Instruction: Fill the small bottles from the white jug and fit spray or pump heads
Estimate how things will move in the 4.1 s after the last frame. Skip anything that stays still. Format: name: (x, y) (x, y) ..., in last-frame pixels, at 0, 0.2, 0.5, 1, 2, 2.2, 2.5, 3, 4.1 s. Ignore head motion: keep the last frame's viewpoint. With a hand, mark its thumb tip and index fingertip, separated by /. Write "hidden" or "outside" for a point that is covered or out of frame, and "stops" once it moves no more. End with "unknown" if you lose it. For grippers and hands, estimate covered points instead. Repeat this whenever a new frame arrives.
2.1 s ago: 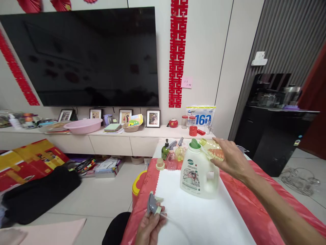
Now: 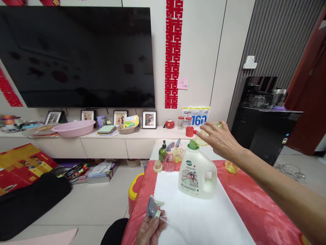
ribbed translucent yellow bottle: (210, 133) (209, 132) (208, 130) (215, 147) (193, 225) (185, 232) (183, 235) (181, 241) outside
grey trigger spray head with tube: (153, 210) (153, 209) (153, 209) (151, 208) (144, 209) (152, 213) (156, 215) (156, 213) (158, 207)
left hand: (158, 218)/(157, 210) (158, 217)/(157, 207) (158, 218)/(158, 210) (158, 215)/(157, 207) (158, 219)/(151, 208) (167, 226)/(160, 208) (171, 231)/(165, 214) (168, 232)/(165, 213) (163, 225)/(161, 211)
right hand: (216, 136)/(197, 134) (211, 134)/(197, 134) (204, 135)/(198, 135) (225, 150)/(214, 136) (196, 235)/(191, 206) (189, 243)/(184, 210) outside/(182, 212) outside/(178, 215) outside/(173, 221)

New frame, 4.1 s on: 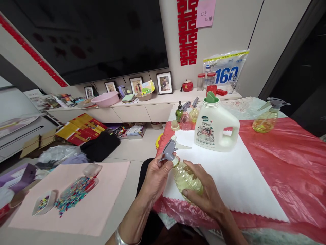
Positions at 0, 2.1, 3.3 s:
grey trigger spray head with tube: (170, 150) (173, 161) hidden
left hand: (174, 162)/(174, 154) (182, 170)/(181, 156) unknown
right hand: (185, 190)/(184, 162) (199, 183)/(188, 164) (222, 166)/(215, 157)

